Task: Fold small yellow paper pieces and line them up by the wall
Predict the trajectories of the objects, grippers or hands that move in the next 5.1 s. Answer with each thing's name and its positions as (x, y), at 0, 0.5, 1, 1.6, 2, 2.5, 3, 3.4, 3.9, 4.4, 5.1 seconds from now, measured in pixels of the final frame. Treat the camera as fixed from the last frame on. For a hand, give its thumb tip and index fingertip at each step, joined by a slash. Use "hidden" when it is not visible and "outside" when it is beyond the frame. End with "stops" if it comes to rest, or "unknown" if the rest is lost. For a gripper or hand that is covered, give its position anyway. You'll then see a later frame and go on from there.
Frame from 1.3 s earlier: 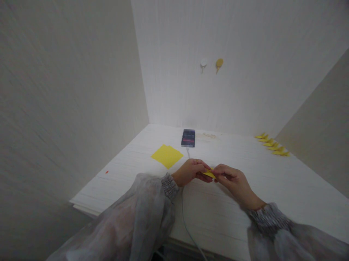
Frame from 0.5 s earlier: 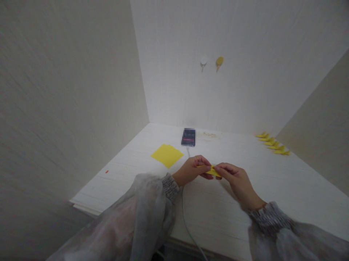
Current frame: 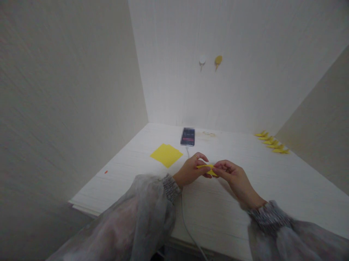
left hand: (211, 168)/(206, 162) (212, 168)/(207, 162) (212, 168)/(207, 162) (214, 172)/(206, 161) (213, 170)/(207, 161) (211, 167)/(205, 160) (212, 168)/(206, 159) (213, 173)/(205, 159) (213, 172)/(206, 161) (211, 167)/(204, 159) (211, 170)/(214, 170)
right hand: (213, 168)/(215, 168) (214, 169)/(215, 170) (215, 169)/(217, 169) (216, 168)/(217, 167) (214, 170)/(215, 165) (218, 168)/(222, 163) (217, 169)/(223, 163) (216, 167)/(215, 163) (215, 170)/(217, 162) (215, 168)/(215, 162) (218, 176)/(215, 177)

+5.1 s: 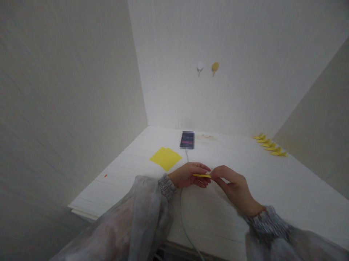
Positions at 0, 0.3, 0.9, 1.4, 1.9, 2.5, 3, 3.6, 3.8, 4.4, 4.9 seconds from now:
folded yellow paper: (205, 175) (206, 177) (212, 175) (214, 174) (215, 173) (211, 175) (208, 172) stops
left hand: (208, 172)/(211, 172) (208, 174)/(207, 166) (207, 175)/(207, 167) (206, 173)/(206, 166) (206, 173)/(206, 163) (209, 173)/(208, 165) (209, 174)/(205, 163) stops
right hand: (214, 177)/(211, 178) (213, 180)/(209, 180) (218, 180)/(213, 179) (220, 178)/(216, 178) (221, 177)/(217, 177) (214, 180)/(208, 180) (212, 176)/(209, 176) (210, 171)/(209, 174) stops

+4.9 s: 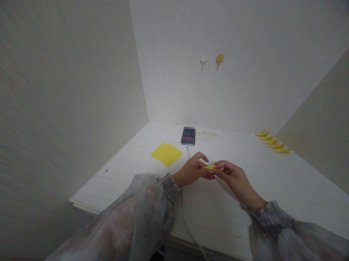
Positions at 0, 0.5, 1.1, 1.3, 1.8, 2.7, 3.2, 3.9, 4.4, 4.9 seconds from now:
left hand: (215, 171)/(206, 163) (214, 171)/(205, 162) (213, 174)/(203, 161) (213, 175)/(203, 161) (214, 171)/(202, 159) (215, 172)/(204, 160) (218, 175)/(213, 170) (215, 170)/(212, 171) (215, 172)/(213, 172) (216, 174)/(213, 173)
right hand: (214, 171)/(217, 171) (213, 170)/(217, 166) (215, 173)/(217, 161) (216, 173)/(218, 160) (217, 169)/(216, 159) (216, 169)/(215, 160) (218, 167)/(216, 172) (218, 169)/(216, 171) (219, 168)/(218, 173) (218, 170)/(215, 174)

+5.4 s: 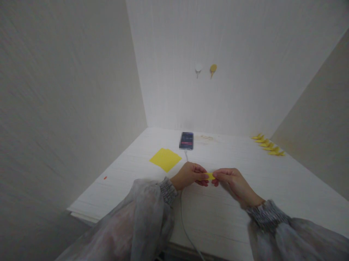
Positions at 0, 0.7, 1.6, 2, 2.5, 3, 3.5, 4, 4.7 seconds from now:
folded yellow paper: (210, 176) (211, 175) (210, 169) (211, 169) (211, 173) (208, 163) (204, 163) stops
left hand: (211, 177)/(209, 177) (211, 175)/(208, 175) (212, 175)/(203, 164) (212, 177)/(204, 164) (209, 166)/(210, 172) (208, 164)/(210, 164) (205, 165)/(204, 161) stops
right hand: (213, 173)/(211, 179) (213, 170)/(213, 179) (211, 171)/(214, 178) (213, 169)/(218, 176) (215, 171)/(218, 176) (213, 165)/(212, 167) (207, 164)/(205, 163) (208, 165)/(207, 165) (208, 164)/(208, 166)

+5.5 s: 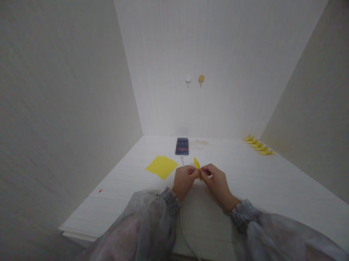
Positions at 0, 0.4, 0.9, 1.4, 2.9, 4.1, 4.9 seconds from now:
left hand: (198, 171)/(199, 176) (198, 170)/(199, 176) (197, 166)/(201, 173) (196, 167)/(200, 173) (197, 169)/(201, 174) (198, 168)/(199, 170) (200, 170)/(197, 165)

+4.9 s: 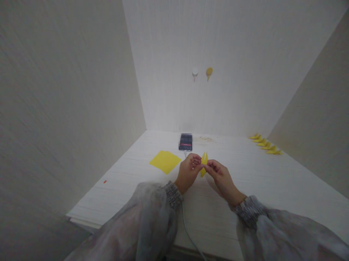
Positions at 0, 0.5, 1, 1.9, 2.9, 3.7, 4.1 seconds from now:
left hand: (204, 165)/(201, 160) (205, 168)/(202, 165) (203, 167)/(201, 165) (206, 168)/(202, 165) (204, 166)/(201, 167) stops
right hand: (205, 165)/(204, 166) (205, 168)/(205, 169) (205, 168)/(205, 170) (205, 165)/(206, 167) (201, 174)/(199, 171) (199, 176)/(199, 172) (199, 177)/(202, 181)

